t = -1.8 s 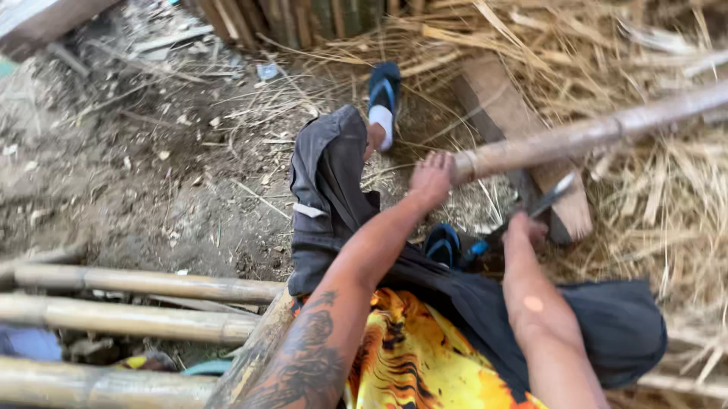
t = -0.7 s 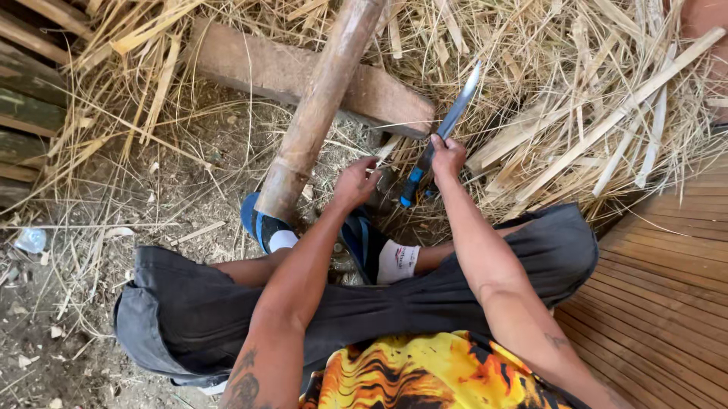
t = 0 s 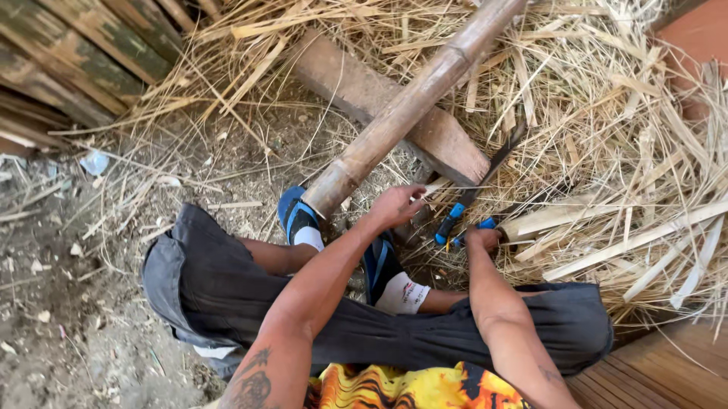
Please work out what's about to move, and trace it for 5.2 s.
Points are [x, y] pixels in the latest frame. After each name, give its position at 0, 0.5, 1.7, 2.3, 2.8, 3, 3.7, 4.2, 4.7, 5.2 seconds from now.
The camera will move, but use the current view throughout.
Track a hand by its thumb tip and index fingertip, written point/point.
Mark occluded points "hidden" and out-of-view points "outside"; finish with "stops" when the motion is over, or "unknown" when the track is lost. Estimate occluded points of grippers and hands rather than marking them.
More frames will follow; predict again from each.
bamboo pole: [409, 105] [412, 111] [417, 96] [436, 101] [417, 128] [416, 128] [417, 124] [416, 129] [427, 122] [423, 120]
blunt-tipped machete with blue handle: [514, 209] [500, 208] [330, 195] [326, 202] [343, 185] [344, 177] [356, 170] [352, 180] [357, 176] [430, 145]
left hand: [421, 203]/[425, 189] [348, 207]/[323, 169] [354, 193]/[348, 173] [361, 193]/[364, 181] [357, 196]/[358, 186] [359, 196]/[357, 187] [361, 194]/[358, 188] [363, 194]/[361, 184] [361, 196]/[360, 181] [362, 197]/[365, 188]
right hand: [469, 220]/[496, 233] [478, 184]/[472, 191] [396, 182]/[407, 167] [383, 205]/[402, 194] [388, 200]/[404, 198] [387, 199]/[406, 193] [405, 183]/[425, 178] [397, 200]/[410, 194] [407, 190]/[420, 183] [461, 171]/[474, 167]

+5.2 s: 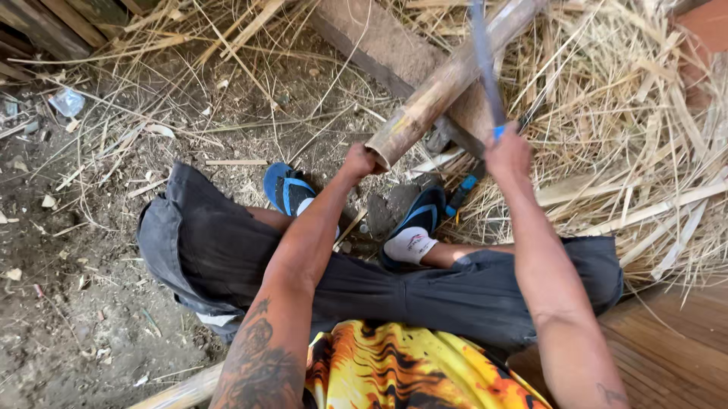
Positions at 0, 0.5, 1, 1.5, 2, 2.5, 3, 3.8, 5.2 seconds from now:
bamboo pole: [452, 80] [466, 73] [466, 78] [453, 80] [448, 82] [462, 77] [453, 85] [451, 82] [447, 93]
blunt-tipped machete with blue handle: [493, 91] [384, 144] [453, 97] [409, 132] [404, 115] [395, 131] [477, 97] [468, 101] [426, 113]
left hand: [377, 155]/[380, 146] [387, 158]/[392, 156] [382, 158]/[388, 154] [382, 154]/[388, 154] [382, 156]/[388, 154] [383, 157]/[388, 154] [382, 154]/[389, 153] [374, 143]/[377, 127] [384, 153]/[383, 141]
right hand: [492, 136]/[505, 134] [430, 166]/[439, 155] [453, 145]/[464, 140] [429, 166]/[433, 160] [432, 162]/[437, 153] [432, 165]/[437, 157] [477, 143]/[490, 140] [461, 145]/[479, 141] [461, 155]/[464, 151]

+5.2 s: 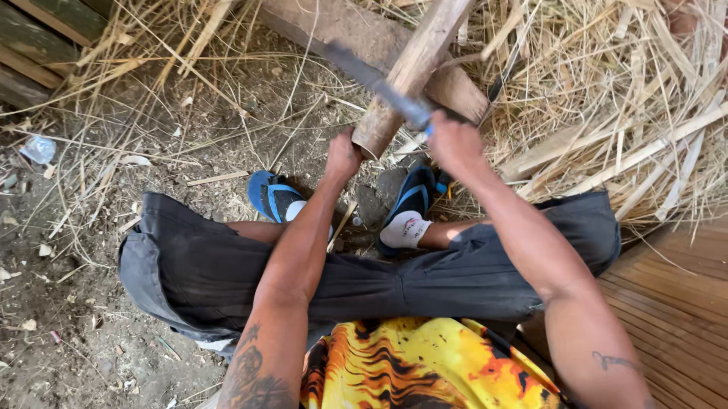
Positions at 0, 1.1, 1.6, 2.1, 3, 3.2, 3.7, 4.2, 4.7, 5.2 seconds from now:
blunt-tipped machete with blue handle: [395, 99] [393, 98] [372, 127] [409, 87] [416, 83] [367, 139] [387, 99] [426, 88] [369, 143] [388, 108]
left hand: [361, 147]/[358, 135] [353, 145]/[356, 134] [357, 142]/[359, 133] [358, 148]/[359, 136] [361, 144]/[363, 134] [361, 142]/[363, 139] [361, 142]/[364, 134] [370, 153]/[369, 136] stops
right hand: [439, 136]/[442, 131] [426, 139]/[433, 134] [418, 147]/[422, 142] [445, 128]/[451, 124] [444, 127]/[453, 121] [417, 153]/[426, 141] [432, 138]/[439, 132] [444, 135]/[456, 129] [422, 154]/[429, 146] [427, 145]/[434, 138]

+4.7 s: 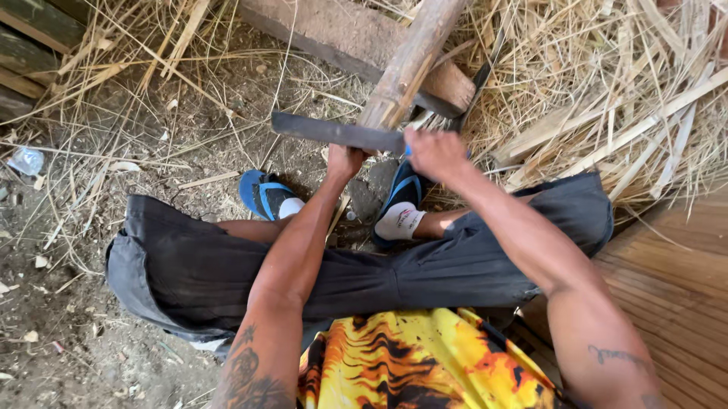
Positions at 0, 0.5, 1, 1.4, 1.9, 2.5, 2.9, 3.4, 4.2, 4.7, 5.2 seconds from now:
blunt-tipped machete with blue handle: [358, 136] [375, 99] [376, 102] [440, 62] [396, 80] [397, 84] [387, 93] [377, 121] [448, 45] [385, 91] [373, 93]
left hand: [366, 145]/[360, 125] [363, 142]/[361, 124] [364, 144]/[360, 122] [365, 143]/[366, 127] [371, 150]/[366, 132] [367, 147]/[364, 130] [364, 145]/[366, 127] [364, 144]/[370, 137] [370, 146]/[376, 142] [367, 147]/[360, 132] [367, 144]/[361, 125]
right hand: [414, 144]/[421, 136] [418, 134]/[426, 126] [415, 136]/[423, 129] [447, 114]/[458, 107] [426, 124]/[436, 117] [430, 124]/[437, 118] [430, 132]/[438, 125] [435, 128]/[438, 119] [460, 96]/[472, 91] [430, 131]/[432, 121] [417, 131]/[425, 121]

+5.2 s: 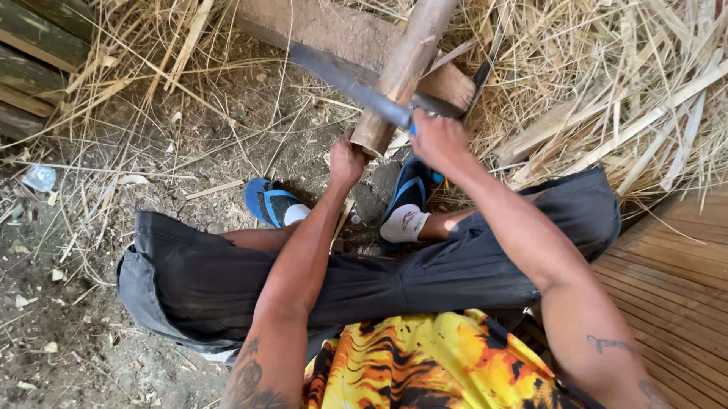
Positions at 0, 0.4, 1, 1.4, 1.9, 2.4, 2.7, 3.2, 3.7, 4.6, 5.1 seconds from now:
blunt-tipped machete with blue handle: [370, 99] [407, 70] [379, 107] [389, 92] [355, 142] [412, 66] [380, 101] [375, 100] [383, 111] [382, 103] [406, 77]
left hand: [367, 149]/[360, 131] [368, 151]/[360, 133] [365, 149]/[360, 132] [362, 144]/[363, 134] [365, 144]/[363, 137] [365, 147]/[362, 135] [360, 147]/[360, 132] [363, 147]/[368, 143] [361, 148]/[366, 141] [367, 148]/[368, 147] [367, 152]/[363, 136]
right hand: [416, 134]/[423, 124] [430, 123]/[438, 115] [421, 137]/[425, 131] [426, 130]/[434, 119] [411, 157]/[414, 147] [438, 111]/[446, 104] [416, 137]/[425, 128] [416, 139]/[423, 132] [431, 127]/[434, 125] [424, 135]/[432, 124] [442, 119]/[447, 113]

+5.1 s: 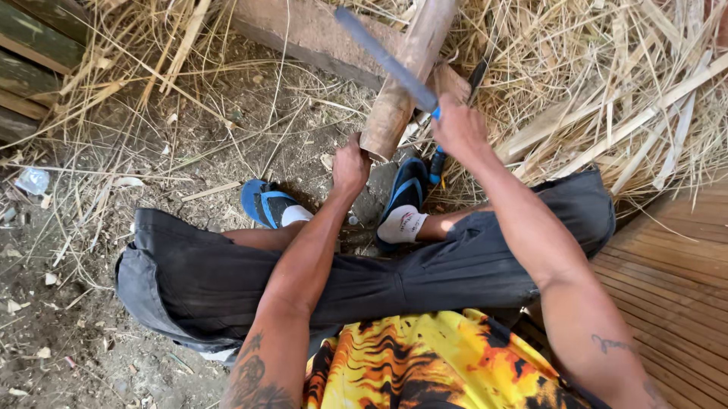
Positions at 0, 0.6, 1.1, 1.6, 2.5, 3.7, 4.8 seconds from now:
blunt-tipped machete with blue handle: [404, 76] [438, 67] [371, 125] [409, 75] [422, 58] [373, 114] [412, 62]
right hand: [440, 118]/[445, 112] [454, 109]/[462, 101] [421, 144]/[427, 133] [444, 114]/[451, 108] [442, 110]/[448, 104] [420, 137]/[424, 127] [439, 117]/[440, 109]

